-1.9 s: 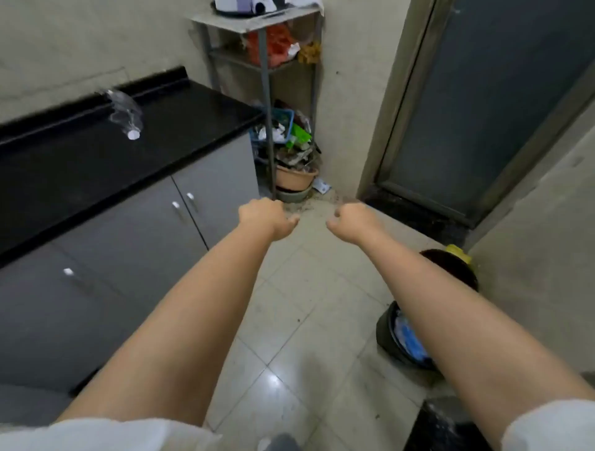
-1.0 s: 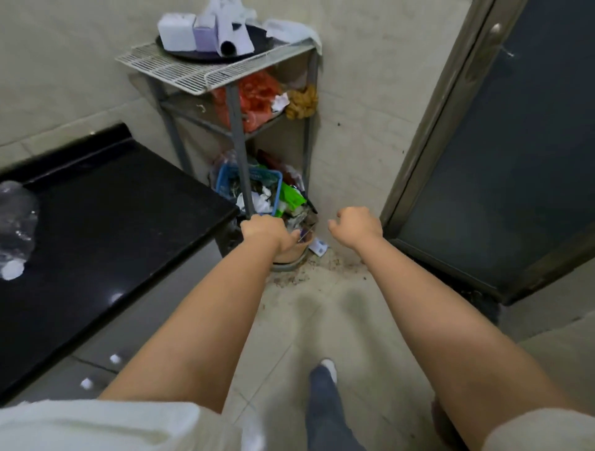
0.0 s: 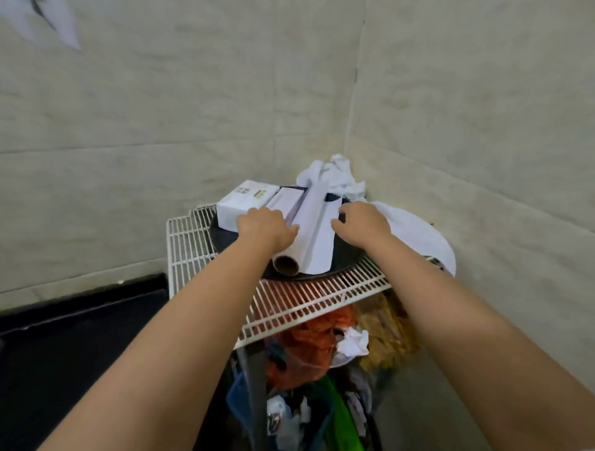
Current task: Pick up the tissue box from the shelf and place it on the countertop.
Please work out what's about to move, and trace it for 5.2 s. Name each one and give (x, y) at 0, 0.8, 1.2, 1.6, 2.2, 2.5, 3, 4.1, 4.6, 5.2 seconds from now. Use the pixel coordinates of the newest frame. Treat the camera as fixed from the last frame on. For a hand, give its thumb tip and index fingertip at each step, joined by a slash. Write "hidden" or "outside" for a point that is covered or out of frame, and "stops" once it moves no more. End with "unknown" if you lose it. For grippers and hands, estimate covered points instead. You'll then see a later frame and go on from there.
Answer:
purple and white cardboard box: (284, 203) (284, 203) (283, 208) (281, 208) (279, 207) (279, 207) (277, 217) stops
left hand: (295, 224)/(271, 222) (248, 208)/(234, 211) (275, 211)/(263, 214) (283, 224)/(264, 215) (277, 218)/(261, 203) (281, 213)/(258, 203) (252, 213)/(223, 200) unknown
right hand: (336, 217)/(340, 222) (299, 192)/(295, 191) (313, 190)/(302, 193) (295, 191)/(290, 195) (298, 185)/(287, 182) (294, 189)/(292, 200) (265, 180)/(258, 177) unknown

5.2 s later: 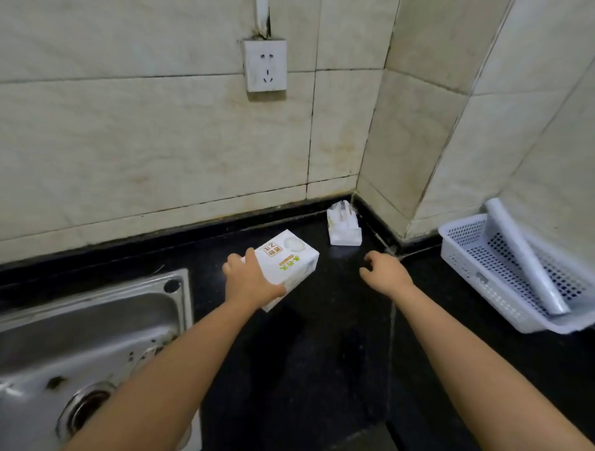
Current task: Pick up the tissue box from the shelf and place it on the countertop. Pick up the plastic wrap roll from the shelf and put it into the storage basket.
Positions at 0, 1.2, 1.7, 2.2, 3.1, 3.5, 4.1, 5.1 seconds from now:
white tissue box with printed logo: (284, 263) (338, 204) (346, 219) stops
crumpled soft tissue pack: (343, 224) (343, 224) (343, 224) (303, 240) (313, 235) stops
left hand: (284, 287)/(253, 255) (342, 213)/(314, 208) (349, 221)/(325, 221) (314, 238)/(299, 239) (408, 276)/(411, 254) unknown
right hand: (360, 268)/(367, 257) (367, 253)/(364, 246) (377, 243)/(376, 233) (338, 240)/(355, 218) (448, 303)/(471, 275) unknown

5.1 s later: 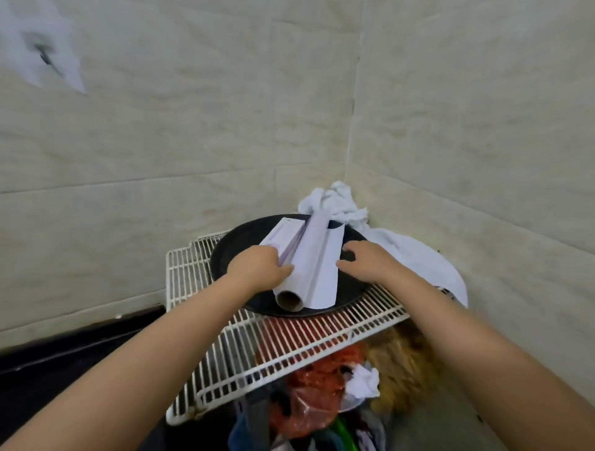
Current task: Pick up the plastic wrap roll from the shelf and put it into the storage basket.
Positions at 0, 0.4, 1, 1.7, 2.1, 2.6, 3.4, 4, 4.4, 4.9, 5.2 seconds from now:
thick plastic wrap roll: (305, 259) (312, 254) (297, 262) (195, 280) outside hidden hidden hidden hidden hidden hidden
white paper sleeve with printed label: (327, 270) (330, 265) (306, 257) (187, 298) outside hidden hidden hidden hidden outside outside
left hand: (288, 263)/(272, 272) (321, 277)/(291, 278) (299, 286)/(282, 263) (148, 328)/(131, 279) unknown
right hand: (335, 260)/(342, 248) (330, 250)/(327, 246) (321, 248)/(300, 226) (222, 287)/(208, 262) outside unknown

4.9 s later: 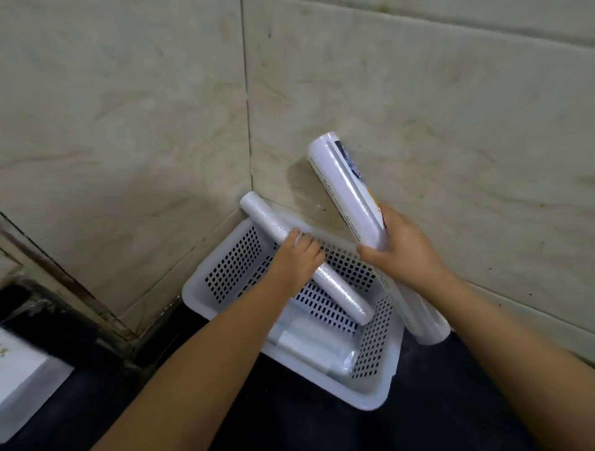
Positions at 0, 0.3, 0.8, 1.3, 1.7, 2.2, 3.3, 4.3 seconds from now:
thick plastic wrap roll: (377, 237) (342, 224) (308, 256) (310, 251) (309, 250) (306, 247) (311, 251) (311, 251)
white paper sleeve with printed label: (370, 216) (334, 204) (291, 235) (295, 228) (297, 234) (294, 231) (329, 259) (563, 397)
thin clear plastic wrap roll: (306, 258) (293, 274) (284, 278) (301, 272) stops
left hand: (306, 261)/(317, 243) (278, 290)/(297, 269) (269, 305)/(285, 290) (278, 287)/(291, 271) (262, 297)/(256, 296) (239, 295)/(241, 289) (296, 348)/(279, 310) (350, 372)/(345, 344)
right hand: (356, 245)/(367, 208) (327, 234)/(335, 199) (296, 268)/(300, 240) (307, 256)/(310, 249) (321, 249)/(328, 261) (334, 251)/(329, 266) (370, 307)/(375, 291) outside/(582, 329)

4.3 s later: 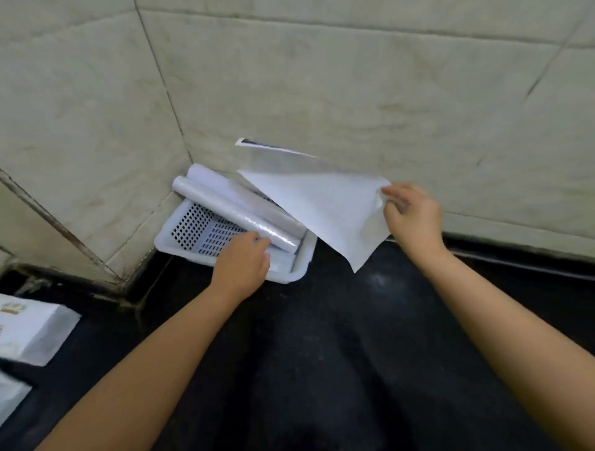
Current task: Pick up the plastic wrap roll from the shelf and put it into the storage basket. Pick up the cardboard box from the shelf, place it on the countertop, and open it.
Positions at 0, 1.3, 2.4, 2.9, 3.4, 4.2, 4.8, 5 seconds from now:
white paper sleeve with printed label: (321, 203) (424, 364) stops
left hand: (266, 254)/(265, 243) outside outside outside outside unknown
right hand: (390, 204)/(379, 192) outside unknown

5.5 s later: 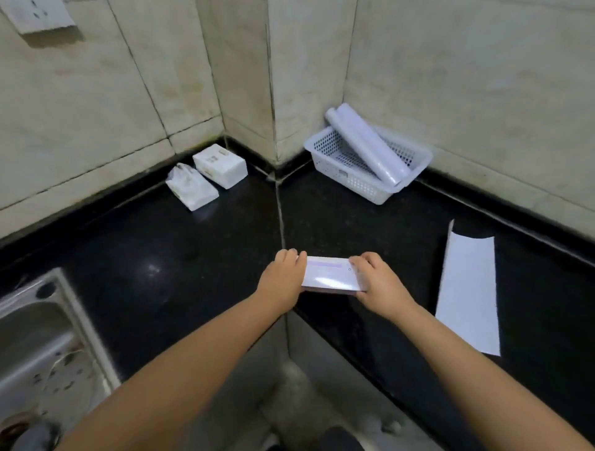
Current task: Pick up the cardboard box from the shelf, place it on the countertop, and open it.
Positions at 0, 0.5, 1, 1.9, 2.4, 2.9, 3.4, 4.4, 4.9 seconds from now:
purple and white cardboard box: (331, 274) (348, 257) (348, 256) (345, 256) (338, 255) (332, 255) (333, 255) (331, 249) (331, 260)
translucent roll of plastic bags: hidden hidden hidden hidden hidden hidden hidden (346, 248) (357, 257)
left hand: (301, 281)/(303, 246) (335, 261)/(331, 233) (341, 262)/(341, 235) (327, 266)/(334, 238) (319, 263)/(327, 231) (307, 264)/(320, 240) stops
right hand: (352, 289)/(349, 260) (363, 270)/(364, 246) (377, 268)/(375, 263) (367, 264)/(373, 254) (353, 255)/(356, 248) (340, 252)/(346, 245) (336, 246)/(345, 250) (353, 259)/(352, 266) (346, 259)/(361, 239)

